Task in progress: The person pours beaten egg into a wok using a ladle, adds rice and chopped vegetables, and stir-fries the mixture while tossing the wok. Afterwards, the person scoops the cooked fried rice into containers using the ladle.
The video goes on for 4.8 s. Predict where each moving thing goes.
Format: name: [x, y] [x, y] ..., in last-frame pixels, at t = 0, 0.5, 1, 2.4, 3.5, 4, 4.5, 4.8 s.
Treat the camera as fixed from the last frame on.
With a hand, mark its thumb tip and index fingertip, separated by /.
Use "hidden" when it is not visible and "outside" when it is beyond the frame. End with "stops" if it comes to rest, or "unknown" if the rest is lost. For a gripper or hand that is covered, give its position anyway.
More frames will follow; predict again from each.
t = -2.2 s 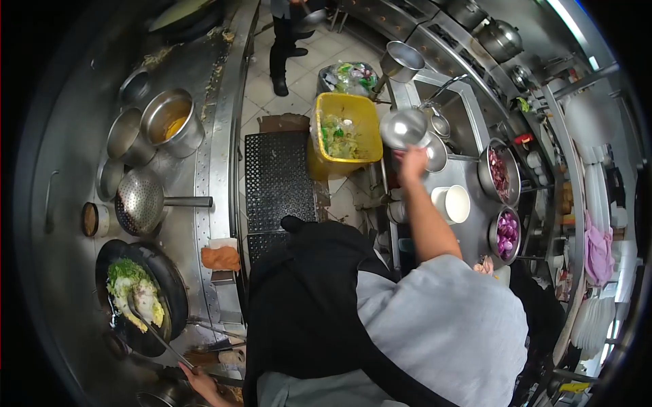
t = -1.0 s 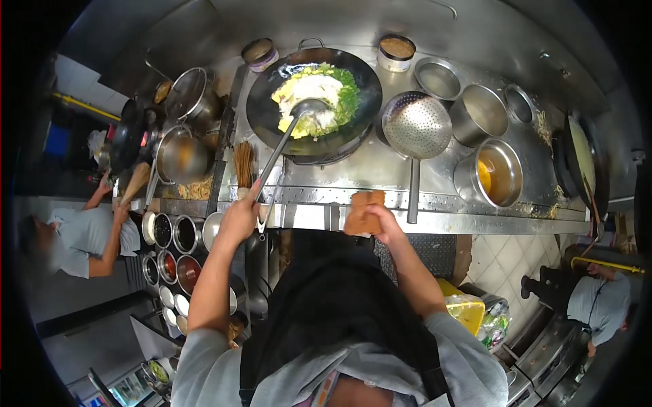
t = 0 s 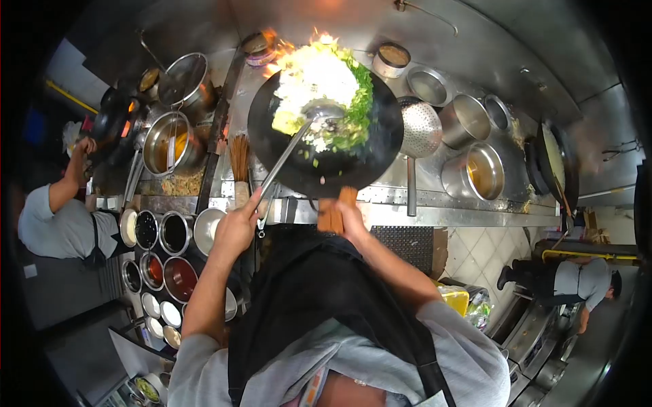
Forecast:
black wok: [326, 130] [328, 137] [326, 135] [322, 107] [326, 113] [325, 103] stops
metal ladle with wooden handle: [284, 158] [297, 162] [314, 162] [297, 61] [306, 74] [314, 64] [322, 58] [325, 55]
orange cloth: [335, 212] [349, 214] [356, 209] [343, 165] [340, 181] [332, 160] [328, 159] [326, 159]
left hand: [257, 218]/[259, 190] [267, 232]/[270, 202] [298, 239]/[293, 217] [288, 2]/[283, 11] [294, 21]/[288, 33] [316, 21]/[308, 33] stops
right hand: [335, 202]/[329, 195] [348, 199]/[341, 194] [357, 199]/[350, 196] [345, 153]/[339, 152] [343, 170]/[335, 168] [334, 149]/[327, 150] stops

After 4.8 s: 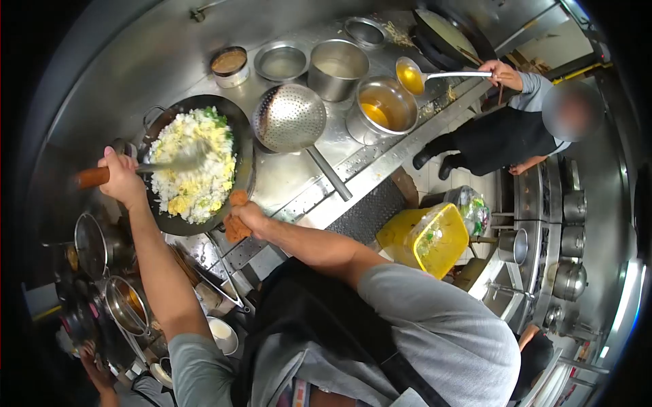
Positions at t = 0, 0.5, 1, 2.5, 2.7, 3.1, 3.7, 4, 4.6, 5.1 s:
black wok: [194, 165] [209, 189] [206, 186] [193, 170] [194, 168] [192, 167] [198, 186] [203, 190] [209, 192] [201, 183]
metal ladle with wooden handle: [146, 168] [134, 198] [150, 210] [137, 180] [148, 170] [133, 154] [135, 181] [146, 183] [128, 220] [150, 197]
orange cloth: [236, 221] [266, 244] [260, 238] [239, 218] [239, 219] [239, 220] [255, 231] [264, 245] [275, 246] [250, 236]
left hand: [108, 146]/[117, 162] [59, 180]/[64, 195] [87, 211]/[101, 230] [90, 157]/[93, 174] [110, 150]/[111, 164] [79, 125]/[83, 143] [73, 167]/[77, 184] [79, 183]/[83, 194] [70, 230]/[80, 251] [99, 201]/[110, 210]
right hand: [232, 213]/[229, 212] [246, 227]/[250, 239] [256, 235]/[248, 232] [233, 213]/[229, 216] [232, 212]/[226, 218] [232, 210]/[226, 216] [247, 223]/[242, 225] [259, 240]/[253, 240] [270, 241]/[261, 241] [247, 230]/[242, 229]

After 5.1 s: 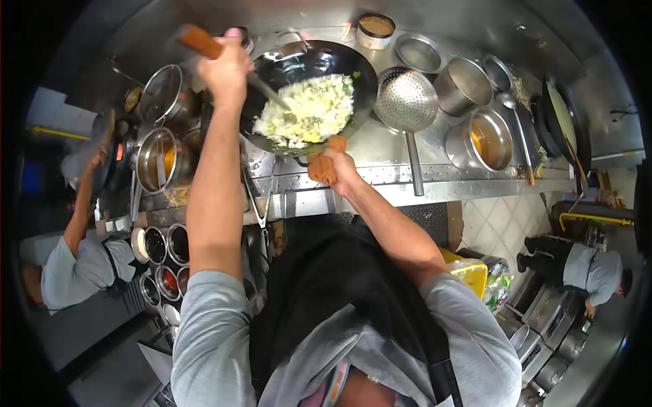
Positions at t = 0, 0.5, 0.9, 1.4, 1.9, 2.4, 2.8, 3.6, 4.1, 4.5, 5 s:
black wok: [308, 98] [297, 91] [298, 85] [298, 85] [298, 85] [298, 85] [298, 85] [300, 92] [308, 127] [314, 133] [315, 121]
metal ladle with wooden handle: [254, 80] [291, 155] [291, 155] [291, 155] [291, 155] [291, 155] [291, 155] [252, 151] [269, 158] stops
orange cloth: [324, 164] [332, 144] [343, 162] [407, 195] [420, 223] [383, 206] [366, 202] [331, 147] [340, 210] [342, 212] [346, 202]
sauce bottle with red cap: hidden [231, 367] [238, 358] [180, 245] [198, 116] [180, 243] [223, 356] hidden hidden hidden hidden
left hand: [235, 30]/[236, 46] [271, 271]/[254, 258] [244, 335]/[240, 355] [194, 256]/[167, 241] [228, 100]/[227, 96] [218, 221]/[184, 219] [233, 337]/[226, 356] [239, 214]/[235, 186] [243, 231]/[239, 202] [253, 237]/[248, 208] [262, 244]/[264, 226]
right hand: [327, 156]/[321, 154] [330, 131]/[318, 135] [336, 151]/[331, 155] [408, 181]/[398, 184] [425, 210]/[415, 208] [385, 190]/[372, 195] [363, 183]/[351, 193] [331, 136]/[326, 135] [340, 201]/[335, 191] [338, 201]/[331, 197] [345, 191]/[337, 185]

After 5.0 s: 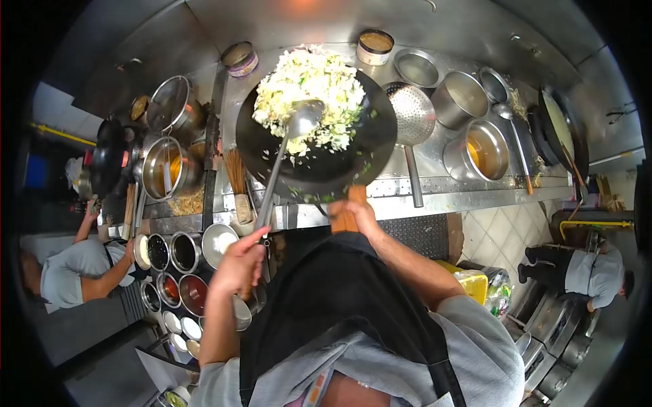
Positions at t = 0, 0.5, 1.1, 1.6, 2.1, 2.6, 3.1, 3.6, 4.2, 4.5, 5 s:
black wok: [317, 133] [308, 85] [297, 82] [297, 83] [305, 112] [316, 133] [316, 130] [316, 109] [311, 86] [309, 85] [301, 87]
metal ladle with wooden handle: [276, 170] [273, 59] [264, 60] [273, 57] [257, 79] [250, 69] [236, 81] [258, 45] [272, 56] [278, 57] [280, 65]
orange cloth: [346, 213] [336, 176] [319, 158] [320, 160] [322, 187] [340, 218] [342, 213] [328, 172] [326, 158] stops
left hand: [265, 250]/[267, 232] outside/[267, 13] [250, 12]/[245, 25] [260, 20]/[259, 31] [231, 29]/[228, 40] [219, 16]/[216, 34] [201, 11]/[196, 37] outside [276, 5]/[269, 19] [282, 1]/[277, 13] [263, 20]/[261, 30]
right hand: [345, 201]/[338, 196] [339, 160]/[335, 164] [322, 141]/[314, 152] [316, 148]/[310, 152] [321, 181]/[315, 179] [340, 208]/[334, 200] [343, 199]/[336, 195] [328, 163]/[322, 162] [325, 148]/[320, 148] [324, 147]/[320, 148] [321, 149]/[313, 152]

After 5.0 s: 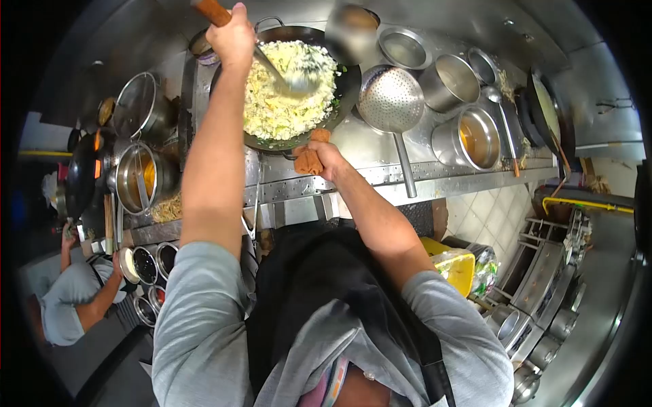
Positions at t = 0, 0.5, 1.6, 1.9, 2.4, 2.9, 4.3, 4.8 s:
black wok: [289, 89] [297, 126] [299, 117] [295, 105] [291, 87] [289, 87] [300, 109] [302, 125]
metal ladle with wooden handle: [257, 53] [226, 83] [241, 76] [268, 63] [250, 43] [255, 53] [254, 88] [223, 83]
orange cloth: [310, 156] [325, 216] [326, 191] [317, 168] [315, 154] [313, 155] [316, 177] [337, 207]
left hand: [237, 3]/[235, 16] [167, 18]/[170, 38] [205, 9]/[204, 27] outside outside/[243, 2] [248, 6]/[244, 19] [237, 34]/[238, 51] [177, 26]/[176, 42]
right hand: [307, 145]/[299, 149] [323, 208]/[314, 201] [324, 181]/[316, 177] [316, 155]/[310, 156] [312, 142]/[306, 142] [311, 142]/[304, 142] [316, 168]/[310, 168] [336, 197]/[330, 191]

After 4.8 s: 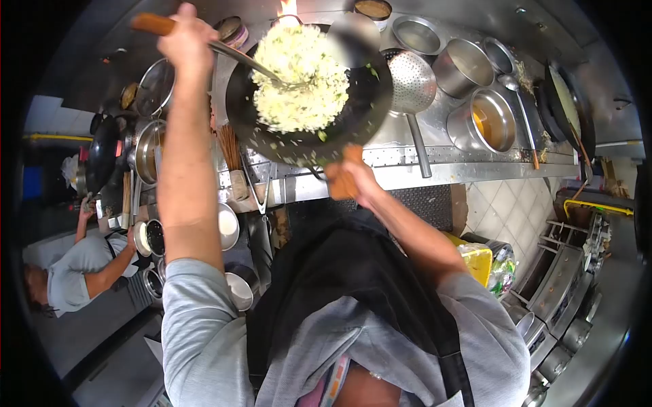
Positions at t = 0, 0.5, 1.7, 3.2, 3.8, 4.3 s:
black wok: [309, 97] [313, 108] [300, 64] [304, 92] [305, 85] [306, 83]
metal ladle with wooden handle: [230, 52] [216, 52] [265, 21] [228, 48] [240, 73] [252, 63]
orange cloth: [342, 177] [356, 186] [321, 127] [329, 175] [323, 152] [325, 149]
left hand: [190, 7]/[190, 19] outside/[169, 15] outside/[255, 3] [187, 4]/[189, 19] [226, 19]/[224, 46] [231, 22]/[232, 37]
right hand: [341, 166]/[337, 162] [352, 170]/[345, 163] [319, 119]/[312, 120] [327, 165]/[319, 162] [319, 144]/[313, 145] [323, 138]/[316, 138]

